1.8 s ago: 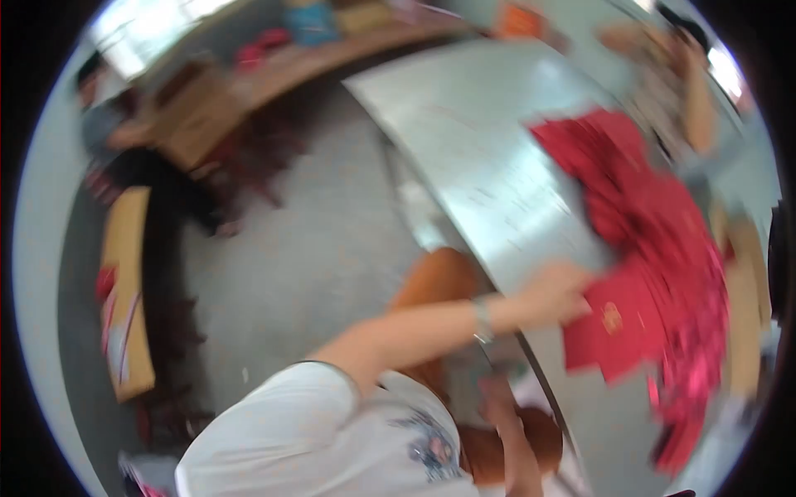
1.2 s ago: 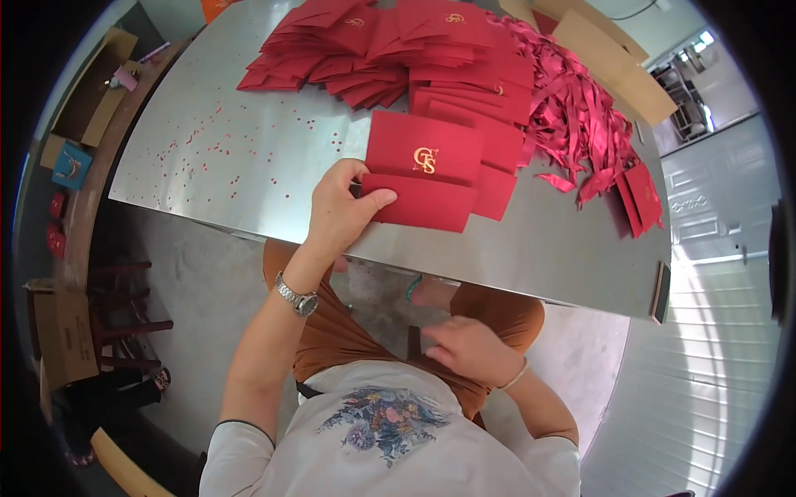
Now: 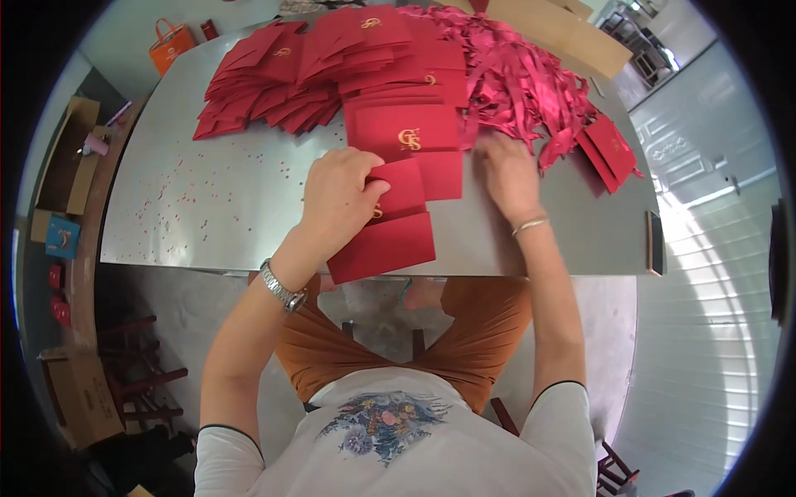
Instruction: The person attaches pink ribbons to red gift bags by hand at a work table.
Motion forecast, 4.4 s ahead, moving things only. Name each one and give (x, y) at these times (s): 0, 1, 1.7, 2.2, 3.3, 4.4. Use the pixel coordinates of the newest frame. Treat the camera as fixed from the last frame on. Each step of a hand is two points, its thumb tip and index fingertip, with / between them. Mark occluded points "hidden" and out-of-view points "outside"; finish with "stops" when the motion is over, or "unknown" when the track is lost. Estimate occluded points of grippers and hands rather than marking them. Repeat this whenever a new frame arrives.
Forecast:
red gift bag with gold logo: (377, 224) (372, 236) (376, 252) (376, 256) (383, 259) (373, 241)
pink satin ribbon: hidden (473, 190) (477, 183) (473, 188) (411, 215) (476, 196)
left hand: (379, 184)/(372, 166) (373, 197)/(376, 182) (372, 206)/(378, 194) (368, 208)/(383, 201) (340, 241)/(334, 233) (325, 212)/(326, 208)
right hand: (482, 159)/(483, 152) (395, 202)/(398, 197) (397, 196)/(403, 174) (379, 218)/(394, 200) (396, 227)/(409, 195) (548, 215)/(551, 200)

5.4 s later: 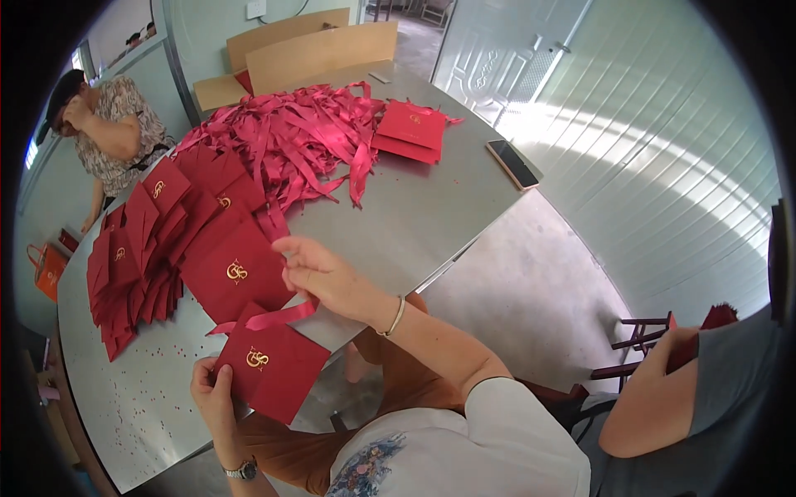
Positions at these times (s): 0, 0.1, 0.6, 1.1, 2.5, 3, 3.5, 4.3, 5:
pink satin ribbon: (284, 316) (284, 315) (251, 325) (222, 330) (262, 321) (256, 317) (249, 311) (211, 324) (255, 309)
right hand: (289, 277)/(270, 256) (280, 281)/(268, 261) (252, 307)/(240, 298) (238, 337)/(222, 327) (247, 354)/(243, 351) (241, 352)/(239, 353) (244, 350)/(241, 346) (238, 349)/(229, 337) (239, 360)/(239, 355)

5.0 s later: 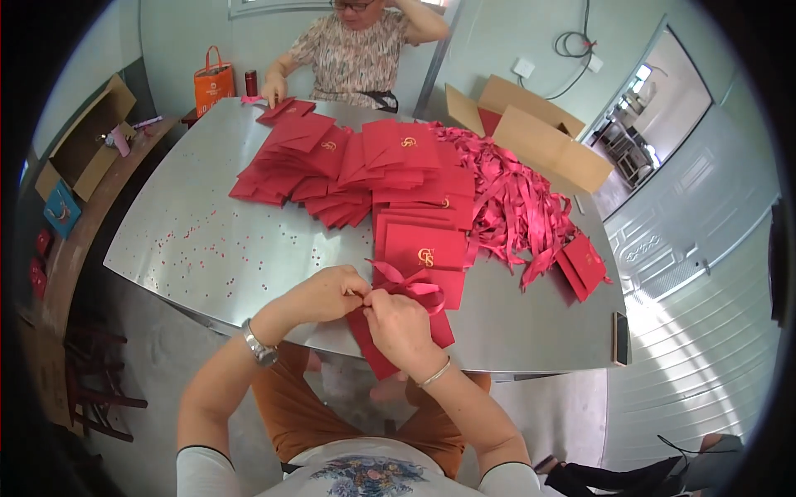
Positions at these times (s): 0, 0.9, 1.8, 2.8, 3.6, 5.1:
red gift bag with gold logo: (396, 327) (375, 293) (372, 298) (367, 340) (364, 348) (392, 332)
pink satin ribbon: (420, 288) (391, 257) (391, 265) (371, 315) (374, 326) (380, 281)
left hand: (361, 301)/(365, 300) (329, 280)/(332, 281) (325, 296)/(328, 292) (329, 267)/(330, 270) (370, 293)/(374, 289) (357, 309)/(350, 297)
right hand: (369, 307)/(374, 304) (376, 347)/(407, 297) (379, 332)/(381, 318) (372, 367)/(380, 348) (372, 378)/(365, 351) (419, 359)/(421, 339)

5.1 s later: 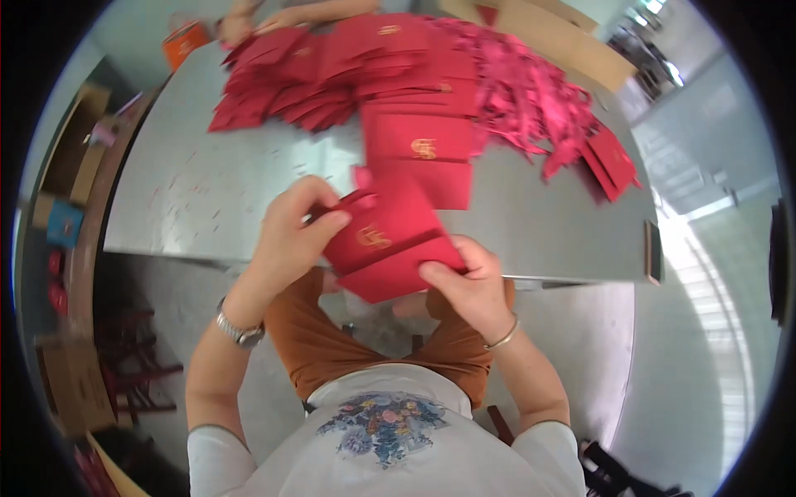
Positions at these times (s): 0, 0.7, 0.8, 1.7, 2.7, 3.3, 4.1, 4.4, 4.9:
red gift bag with gold logo: (383, 240) (435, 206) (437, 208) (412, 244) (404, 254) (408, 259) (400, 271) stops
pink satin ribbon: (362, 181) (456, 163) (458, 167) (435, 181) (423, 186) (421, 188) (415, 187) (412, 183) (400, 187)
pink satin ribbon: hidden hidden hidden (506, 237) (493, 229) (494, 214) (488, 209) (485, 213) (426, 241)
left hand: (340, 218)/(330, 206) (397, 216)/(393, 191) (396, 212)/(395, 186) (404, 201)/(394, 181) (392, 215)/(400, 208) (394, 216)/(401, 208) (385, 221)/(400, 212) (388, 218)/(396, 216) (376, 216)/(380, 212)
right hand: (420, 269)/(421, 245) (508, 201)/(510, 180) (539, 186)/(537, 169) (418, 235)/(420, 226) (411, 215)/(417, 218) (416, 213)/(423, 216) (408, 228)/(421, 229) (403, 228)/(414, 225) (411, 211)/(412, 203)

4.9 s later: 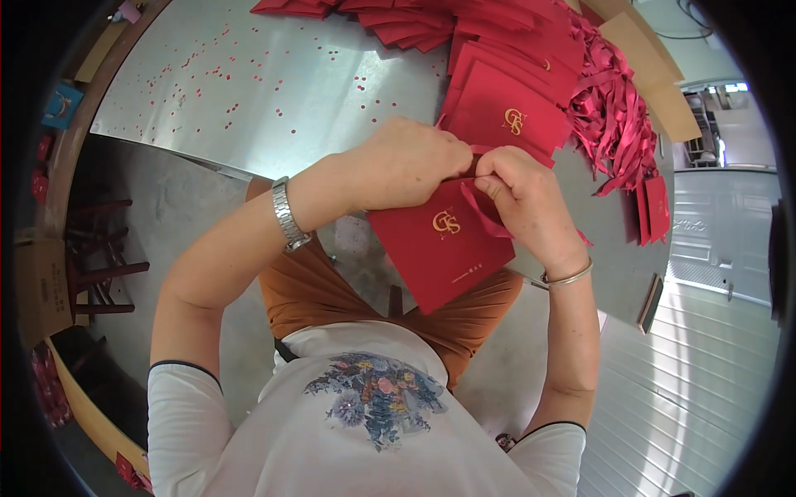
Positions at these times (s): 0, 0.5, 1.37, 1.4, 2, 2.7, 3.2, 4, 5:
red gift bag with gold logo: (444, 240) (444, 244) (437, 199) (437, 198) (409, 179) (497, 231) (509, 229) (497, 198) (513, 219)
pink satin ribbon: (483, 150) (424, 154) (425, 114) (427, 112) (500, 157) (565, 209) (571, 211) hidden hidden
pink satin ribbon: (488, 221) (488, 202) (512, 199) (514, 200) (552, 216) (540, 262) (547, 265) (543, 287) (543, 287)
left hand: (440, 169)/(445, 167) (400, 120)/(408, 107) (400, 148)/(392, 140) (398, 147)/(391, 140) (381, 125)/(378, 122) (491, 175)/(491, 164) (502, 170)/(499, 171) (472, 146)/(481, 130) (479, 197)/(501, 166)
right hand: (486, 183)/(491, 175) (497, 184)/(503, 184) (542, 271)/(545, 233) (546, 275)/(550, 236) (555, 246)/(555, 234) (512, 214)/(527, 205) (529, 210)/(543, 212) (507, 211)/(514, 212) (504, 210)/(512, 209)

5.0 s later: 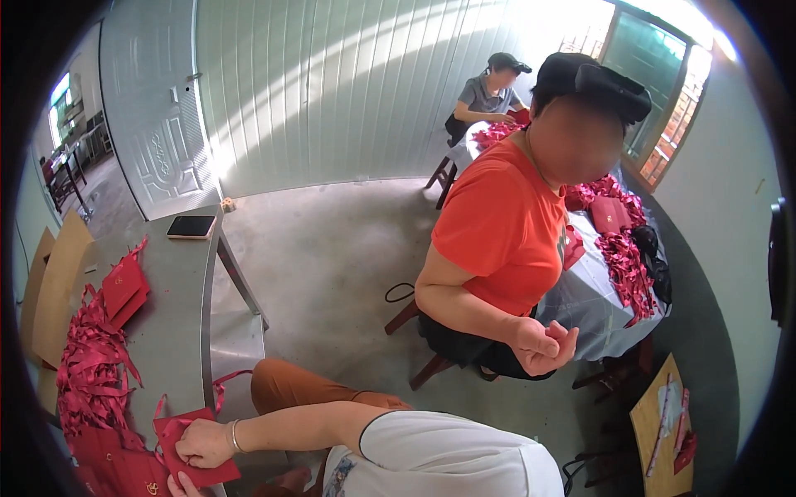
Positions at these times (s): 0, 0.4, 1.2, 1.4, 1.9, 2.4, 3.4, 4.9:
red gift bag with gold logo: (197, 449) (196, 449) (202, 446) (203, 457) (208, 466) (201, 457) (194, 447) (176, 455)
pink satin ribbon: hidden hidden (161, 407) (161, 452) (168, 459) (167, 460) (164, 460) (147, 464)
pink satin ribbon: (219, 390) (218, 390) (192, 408) (169, 424) (170, 432) (166, 431) (156, 433) (173, 450)
left hand: (203, 478)/(178, 474) (203, 475)/(179, 471) (187, 463)/(183, 456) (190, 468)/(186, 465) (194, 472)/(185, 465) (195, 470)/(180, 463) (201, 474)/(181, 464) (193, 490)/(190, 486)
right hand: (196, 464)/(191, 459) (195, 462)/(193, 457) (198, 453)/(193, 450) (191, 457)/(184, 452) (188, 467)/(185, 464) (183, 464)/(183, 462) (185, 461)/(180, 459) (195, 467)/(165, 451)

